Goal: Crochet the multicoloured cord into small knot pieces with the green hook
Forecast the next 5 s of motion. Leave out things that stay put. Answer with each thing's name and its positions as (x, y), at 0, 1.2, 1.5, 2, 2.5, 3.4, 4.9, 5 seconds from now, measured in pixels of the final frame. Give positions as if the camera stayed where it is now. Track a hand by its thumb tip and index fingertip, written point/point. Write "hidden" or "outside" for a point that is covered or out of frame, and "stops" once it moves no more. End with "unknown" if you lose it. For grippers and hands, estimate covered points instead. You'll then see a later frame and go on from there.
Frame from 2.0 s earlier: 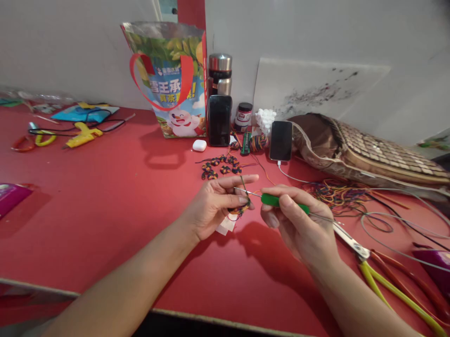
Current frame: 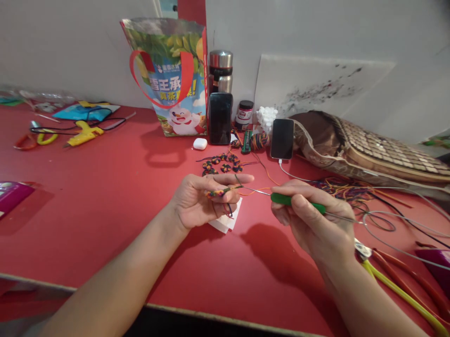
green-handled crochet hook: (295, 202) (286, 199) (275, 205) (279, 200) (287, 201) (285, 201) (295, 199) (297, 198)
multicoloured cord crochet piece: (222, 193) (239, 201) (240, 200) (230, 199) (221, 196) (228, 204) (248, 196) (248, 193)
left hand: (224, 188)/(250, 181) (255, 187)/(253, 170) (257, 188)/(248, 171) (241, 188)/(246, 172) (234, 188)/(244, 173) (243, 198)/(255, 179) (259, 199)/(263, 174) (256, 198)/(263, 174)
right hand: (292, 197)/(280, 190) (282, 189)/(269, 187) (267, 198)/(258, 189) (276, 196)/(264, 187) (282, 194)/(271, 187) (282, 194)/(271, 191) (279, 186)/(274, 181) (280, 185)/(277, 182)

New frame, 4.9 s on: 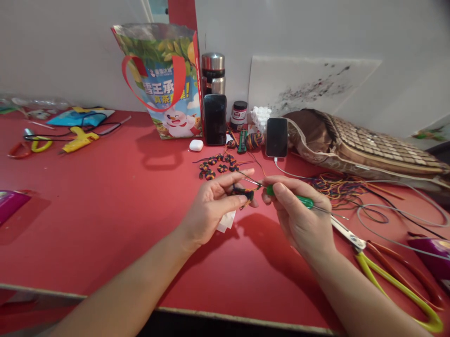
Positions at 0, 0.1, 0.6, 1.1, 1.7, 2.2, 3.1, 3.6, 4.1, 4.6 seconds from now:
multicoloured cord crochet piece: (243, 195) (243, 193) (241, 190) (236, 190) (235, 191) (235, 190) (239, 191) (237, 191) (237, 190) (241, 192)
left hand: (254, 198)/(257, 173) (251, 197)/(257, 173) (252, 195)/(254, 172) (247, 190)/(254, 170) (246, 192)/(250, 167) (245, 192)/(247, 164) (252, 192)/(252, 170) (249, 190)/(252, 176) (246, 190)/(249, 171) (253, 196)/(250, 169)
right hand: (272, 185)/(268, 180) (274, 184)/(271, 181) (274, 183)/(271, 181) (270, 187)/(268, 185) (272, 190)/(266, 189) (273, 192)/(268, 189) (277, 184)/(275, 185) (272, 191)/(269, 194) (273, 191)/(268, 194) (270, 189)/(266, 192)

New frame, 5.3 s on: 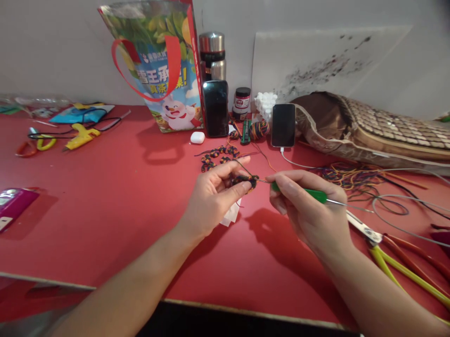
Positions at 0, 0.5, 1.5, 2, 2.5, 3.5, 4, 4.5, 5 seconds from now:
green-handled crochet hook: (298, 192) (293, 190) (284, 217) (287, 216) (305, 206) (306, 193) (294, 190) (289, 190) (290, 185)
multicoloured cord crochet piece: (243, 182) (242, 188) (239, 184) (238, 186) (238, 187) (244, 191) (246, 186) (243, 183) (245, 182)
left hand: (260, 183)/(257, 164) (259, 191)/(255, 162) (256, 183)/(248, 163) (259, 181)/(254, 158) (249, 186)/(255, 190) (254, 190)/(262, 167) (260, 191)/(266, 164) (265, 189)/(256, 160) (255, 185)/(255, 163)
right hand: (278, 177)/(271, 181) (272, 176)/(267, 183) (258, 202)/(247, 189) (259, 199)/(248, 192) (272, 194)/(263, 195) (281, 184)/(282, 186) (280, 177)/(271, 180) stops

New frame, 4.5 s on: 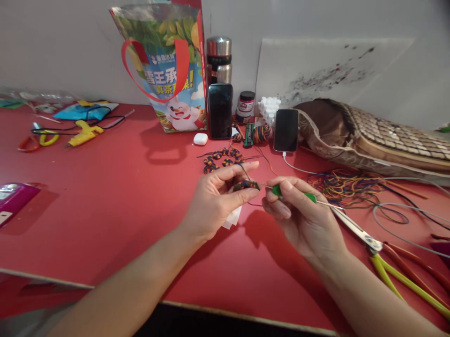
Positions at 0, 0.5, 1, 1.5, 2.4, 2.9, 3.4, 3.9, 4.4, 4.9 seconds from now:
green-handled crochet hook: (293, 195) (294, 190) (293, 191) (292, 198) (300, 199) (296, 193) (294, 193) (295, 193) (285, 192) (284, 188)
multicoloured cord crochet piece: (247, 186) (249, 185) (249, 189) (248, 187) (253, 185) (251, 183) (247, 181) (251, 180) (244, 182) (236, 179)
left hand: (270, 193)/(261, 164) (259, 189)/(260, 167) (271, 200)/(263, 167) (267, 192)/(265, 170) (268, 192)/(263, 158) (266, 191)/(258, 162) (264, 184)/(256, 161) (275, 187)/(263, 157) (262, 184)/(253, 162) (259, 182)/(247, 158)
right hand: (281, 181)/(272, 183) (282, 179)/(273, 182) (280, 179)/(271, 182) (279, 188)/(271, 190) (283, 190)/(276, 187) (281, 181)/(274, 181) (278, 182)/(273, 181) (287, 188)/(275, 177) (286, 176)/(267, 176) (268, 182)/(258, 181)

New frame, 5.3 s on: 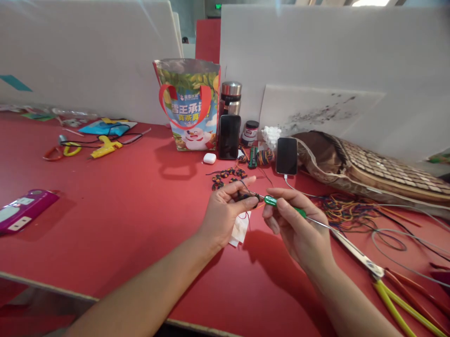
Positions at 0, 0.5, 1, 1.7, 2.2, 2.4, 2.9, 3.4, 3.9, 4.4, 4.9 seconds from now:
green-handled crochet hook: (284, 207) (278, 212) (283, 210) (294, 209) (308, 209) (311, 211) (318, 213) (319, 211) (319, 214) (316, 216) (307, 213)
multicoloured cord crochet piece: (247, 198) (247, 199) (246, 196) (245, 195) (248, 200) (249, 201) (252, 209) (254, 209) (253, 210) (254, 210) (252, 201)
left hand: (264, 198)/(256, 179) (264, 198)/(254, 178) (261, 199)/(255, 176) (260, 197)/(255, 173) (264, 205)/(264, 188) (268, 210)/(261, 203) (267, 216)/(275, 193) (272, 217)/(277, 190) (271, 216)/(277, 191) (277, 222)/(275, 187) (273, 208)/(265, 171)
right hand: (277, 199)/(270, 193) (267, 207)/(263, 195) (277, 206)/(270, 196) (287, 203)/(281, 196) (296, 202)/(290, 198) (299, 203)/(291, 200) (306, 206)/(296, 205) (310, 205)/(299, 203) (308, 209)/(299, 206) (298, 209)/(290, 211) (295, 206)/(289, 202)

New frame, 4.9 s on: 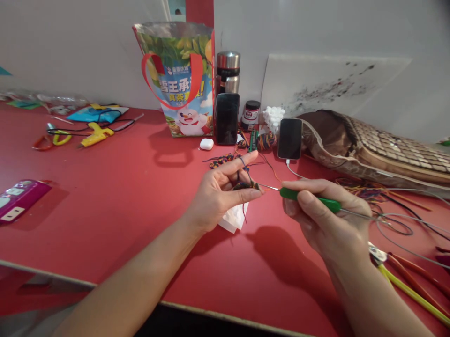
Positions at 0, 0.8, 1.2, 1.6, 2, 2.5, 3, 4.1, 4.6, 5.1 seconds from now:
green-handled crochet hook: (309, 199) (301, 197) (299, 193) (300, 192) (300, 195) (301, 196) (301, 196) (297, 200) (294, 211) (285, 214)
multicoloured cord crochet piece: (247, 187) (246, 179) (250, 182) (251, 181) (249, 181) (248, 181) (244, 179) (241, 181) (236, 179) (235, 180)
left hand: (270, 195)/(262, 155) (261, 184)/(252, 152) (267, 191)/(257, 154) (265, 186)/(258, 152) (267, 187)/(257, 153) (266, 189)/(256, 153) (262, 184)/(250, 151) (252, 174)/(255, 170) (244, 170)/(252, 162) (242, 173)/(245, 178)
right hand: (295, 192)/(288, 187) (289, 192)/(281, 182) (294, 185)/(284, 177) (296, 186)/(285, 178) (291, 188)/(283, 178) (291, 191)/(285, 181) (293, 189)/(284, 182) (279, 196)/(273, 185) (271, 204)/(261, 194) (270, 208)/(252, 202)

